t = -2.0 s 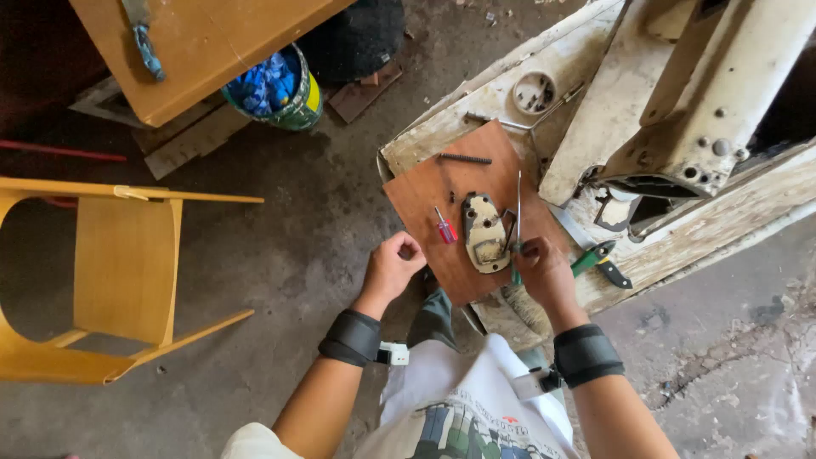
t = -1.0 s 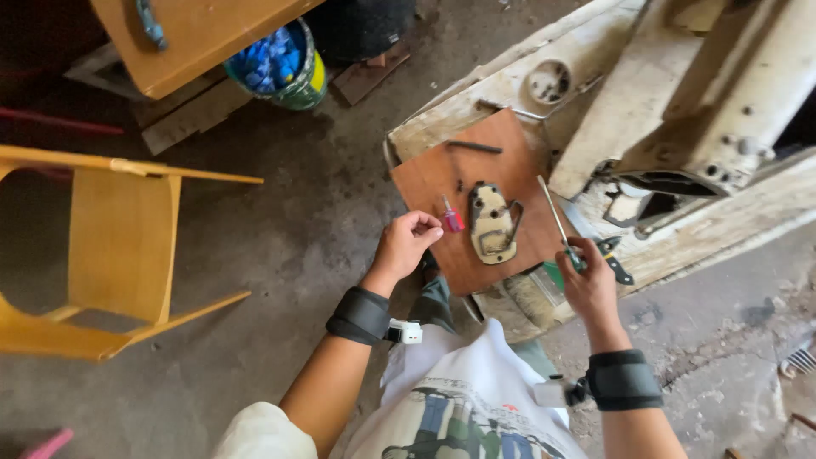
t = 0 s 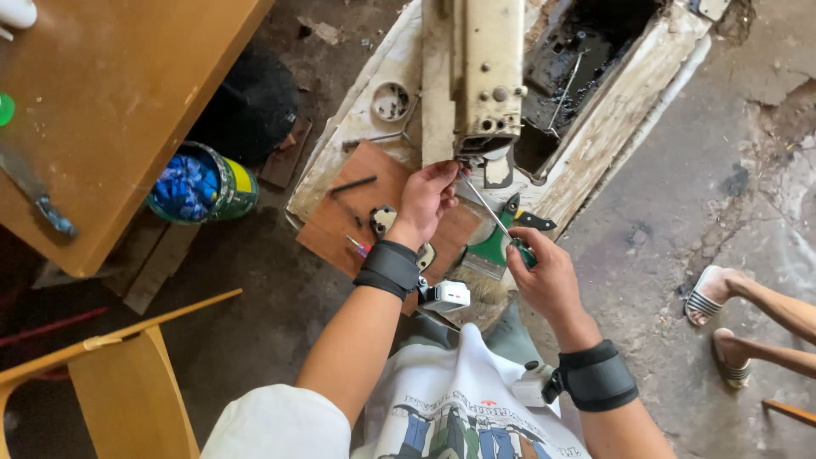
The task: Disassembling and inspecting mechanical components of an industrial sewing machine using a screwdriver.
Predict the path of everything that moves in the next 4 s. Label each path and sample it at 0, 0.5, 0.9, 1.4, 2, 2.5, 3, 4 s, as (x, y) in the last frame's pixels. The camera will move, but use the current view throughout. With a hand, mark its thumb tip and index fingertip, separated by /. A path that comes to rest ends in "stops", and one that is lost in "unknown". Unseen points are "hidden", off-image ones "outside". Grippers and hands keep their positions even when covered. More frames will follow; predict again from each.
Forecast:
long green-handled screwdriver: (497, 219) (505, 220) (503, 218) (501, 218) (505, 229) (488, 221) (474, 223) (475, 227)
left hand: (454, 166)/(459, 166) (469, 167)/(473, 169) (479, 168)/(485, 168) (481, 164)/(488, 164) (485, 168)/(492, 176) (468, 168)/(476, 170) (462, 170)/(468, 170) (461, 176)/(467, 176)
right hand: (510, 248)/(513, 232) (517, 247)/(514, 236) (514, 249)/(507, 241) (504, 246)/(499, 239) (506, 251)/(518, 238) (488, 248)/(493, 238) (470, 250)/(477, 240) (480, 249)/(476, 245)

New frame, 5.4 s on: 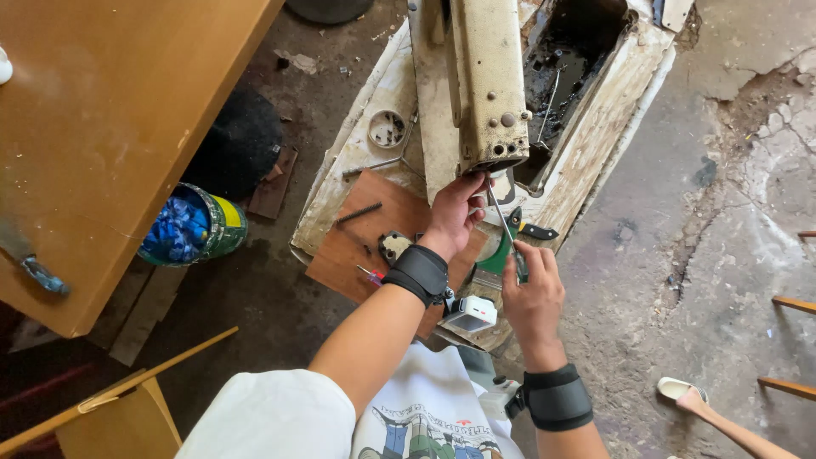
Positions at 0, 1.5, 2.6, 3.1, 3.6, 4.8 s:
long green-handled screwdriver: (506, 229) (508, 233) (506, 233) (505, 201) (504, 236) (499, 237)
left hand: (479, 175)/(485, 175) (484, 177)/(487, 177) (478, 214)/(478, 216) (481, 218)/(484, 222) (463, 194)/(467, 196) (476, 183)/(481, 182)
right hand: (511, 258)/(517, 242) (508, 259)/(517, 246) (509, 263)/(512, 256) (487, 225)/(491, 221) (505, 262)/(514, 248) (504, 263)/(503, 256)

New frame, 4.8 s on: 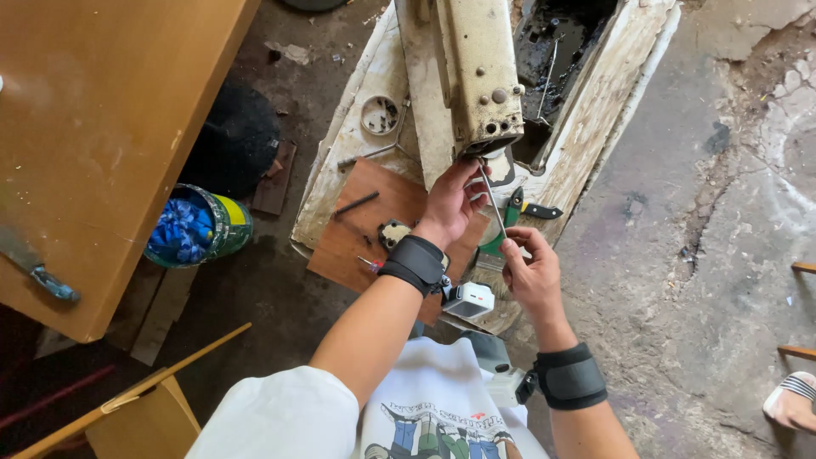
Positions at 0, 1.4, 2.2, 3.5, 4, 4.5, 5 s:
left hand: (472, 164)/(478, 162) (468, 160)/(475, 161) (470, 162)/(472, 162) (468, 161)/(471, 163) (471, 167)/(475, 167) (503, 198)/(503, 205) (501, 191)/(505, 195)

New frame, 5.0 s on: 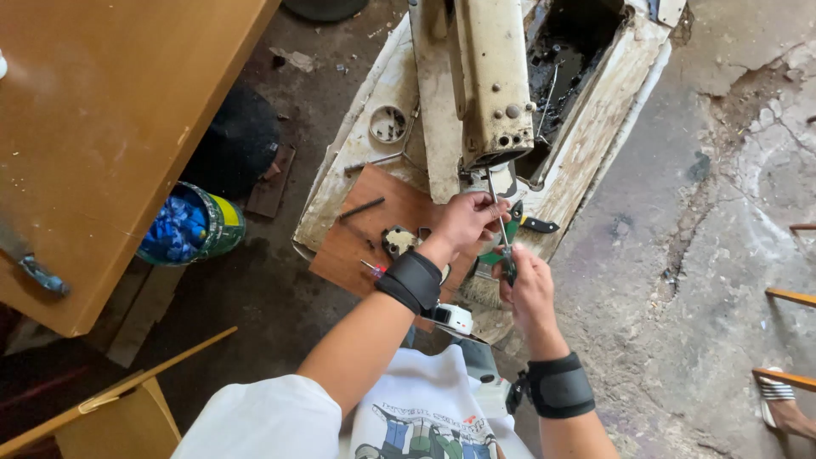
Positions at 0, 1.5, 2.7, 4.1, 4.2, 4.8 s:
left hand: (505, 204)/(508, 208) (497, 199)/(496, 202) (516, 141)/(498, 70) (513, 133)/(494, 64) stops
right hand: (518, 248)/(499, 254) (509, 254)/(512, 247) (506, 248)/(511, 241) stops

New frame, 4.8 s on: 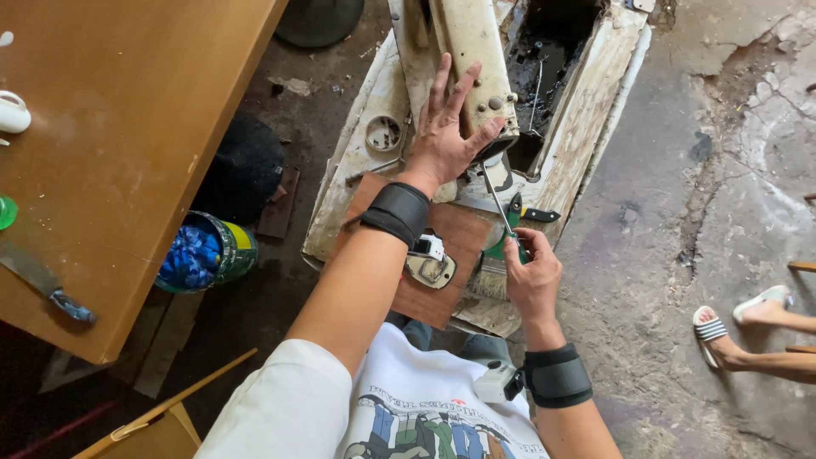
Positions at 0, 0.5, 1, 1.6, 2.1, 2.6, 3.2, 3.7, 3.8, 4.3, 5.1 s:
long green-handled screwdriver: (502, 215) (506, 212) (525, 207) (512, 305) (532, 264) (530, 217) (538, 207) (541, 206) (549, 206) (540, 209) (530, 103)
left hand: (502, 126)/(476, 63) (506, 122)/(480, 61) (509, 107)/(489, 60) (517, 108)/(495, 62) (511, 111)/(489, 66) (514, 111)/(502, 64) (465, 105)/(480, 69) (502, 96)/(457, 78) (499, 97)/(451, 80) (486, 91)/(445, 82) (477, 97)/(458, 111)
right hand: (510, 237)/(516, 232) (513, 235)/(518, 230) (530, 232)/(542, 220) (540, 309)/(509, 290) (548, 283)/(539, 268) (544, 242)/(544, 235) (556, 230)/(554, 222) (558, 222)/(554, 214) (563, 223)/(559, 211) (551, 234)/(549, 226) (529, 142)/(534, 100)

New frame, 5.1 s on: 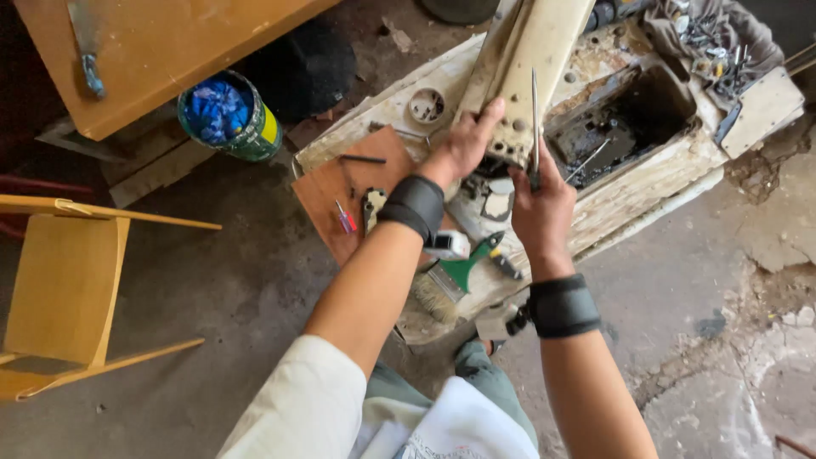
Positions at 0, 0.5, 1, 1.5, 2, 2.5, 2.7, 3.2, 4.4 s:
long green-handled screwdriver: (534, 131) (562, 182) (494, 251) stops
left hand: (499, 105)/(490, 123) (511, 124)/(484, 118) (507, 134)/(481, 110) (508, 127)/(478, 103) (512, 124)/(481, 101) (515, 129)/(480, 103) (515, 128)/(480, 102) (506, 133)/(483, 99) (426, 191)/(413, 174)
right hand: (516, 166)/(539, 131) (538, 209)/(558, 190) (490, 283)/(500, 272) (487, 275)/(493, 265) (485, 282)/(494, 268) (487, 280)/(493, 266) stops

